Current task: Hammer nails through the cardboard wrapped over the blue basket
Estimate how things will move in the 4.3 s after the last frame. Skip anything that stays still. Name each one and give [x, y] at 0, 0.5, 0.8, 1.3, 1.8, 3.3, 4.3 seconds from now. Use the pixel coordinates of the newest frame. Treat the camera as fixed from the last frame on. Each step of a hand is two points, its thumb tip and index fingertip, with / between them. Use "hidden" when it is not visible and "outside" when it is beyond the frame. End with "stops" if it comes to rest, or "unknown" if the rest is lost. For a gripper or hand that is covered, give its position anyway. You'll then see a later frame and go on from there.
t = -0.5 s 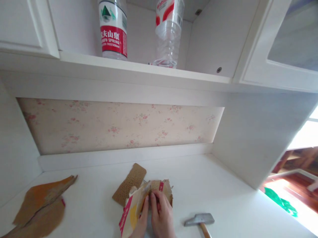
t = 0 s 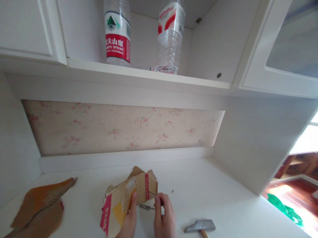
perforated cardboard with red stripes and tape: [129, 200] [114, 196] [117, 195] [123, 193] [138, 203] hidden [119, 194]
thin steel nail: [153, 194] [143, 203] [146, 199] [141, 204] [141, 204] [141, 204] hidden
right hand: [158, 200]/[154, 199] [145, 208]/[140, 213] [148, 210]/[141, 215] [148, 207]/[143, 211] [148, 204]/[147, 202] [155, 201]/[153, 208] [162, 197]/[159, 203]

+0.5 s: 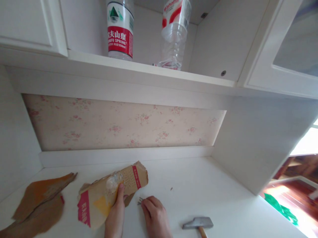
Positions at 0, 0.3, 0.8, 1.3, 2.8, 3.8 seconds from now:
perforated cardboard with red stripes and tape: [113, 192] [117, 191] [122, 190] [137, 199] hidden [118, 190]
left hand: [121, 187]/[126, 187] [125, 188]/[130, 195] [128, 187]/[133, 194] [144, 198]/[141, 192] unknown
right hand: [144, 204]/[139, 209] [147, 207]/[140, 211] [146, 203]/[142, 207] [147, 201]/[145, 198] [154, 197]/[151, 204] [160, 194]/[158, 199]

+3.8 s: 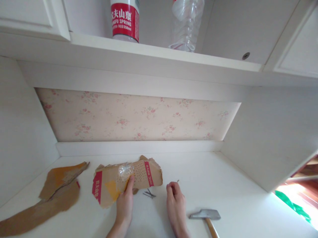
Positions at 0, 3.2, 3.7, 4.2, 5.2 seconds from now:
perforated cardboard with red stripes and tape: [127, 179] [141, 184] [146, 185] [117, 172] [126, 223]
thin steel nail: hidden hidden [157, 177] [158, 183] [152, 177]
right hand: [167, 185]/[165, 190] [160, 181]/[160, 174] [163, 181]/[160, 180] [163, 182]/[161, 186] [182, 195]/[172, 205]

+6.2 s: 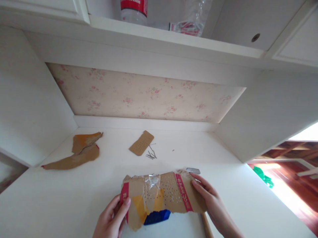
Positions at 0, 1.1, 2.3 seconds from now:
perforated cardboard with red stripes and tape: [161, 195] [165, 193] [184, 199]
blue plastic basket: [157, 216] [157, 216] [147, 195]
left hand: [131, 198]/[129, 204] [136, 195]/[133, 203] [154, 199]/[150, 208]
right hand: [195, 179]/[190, 176] [196, 176]/[193, 173] [215, 186]/[212, 183]

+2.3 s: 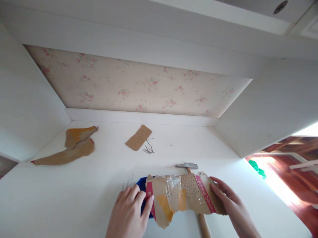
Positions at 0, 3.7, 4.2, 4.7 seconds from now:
blue plastic basket: [143, 192] hidden hidden [136, 190]
thin steel nail: [151, 139] [154, 135] [173, 178] hidden
right hand: [213, 182]/[209, 179] [153, 141]/[154, 137] [175, 173]/[172, 170] [163, 174]/[161, 184]

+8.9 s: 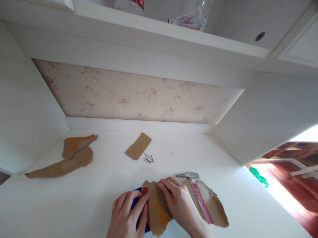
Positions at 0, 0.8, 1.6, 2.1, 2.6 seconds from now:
blue plastic basket: [139, 202] hidden [147, 224] stops
left hand: [144, 205]/[149, 194] [158, 189]/[163, 183] [158, 183]/[161, 187] [157, 182]/[160, 181] [157, 182]/[160, 183]
right hand: [162, 184]/[159, 193] [162, 187]/[157, 192] [194, 210]/[190, 204] [186, 218]/[181, 207] unknown

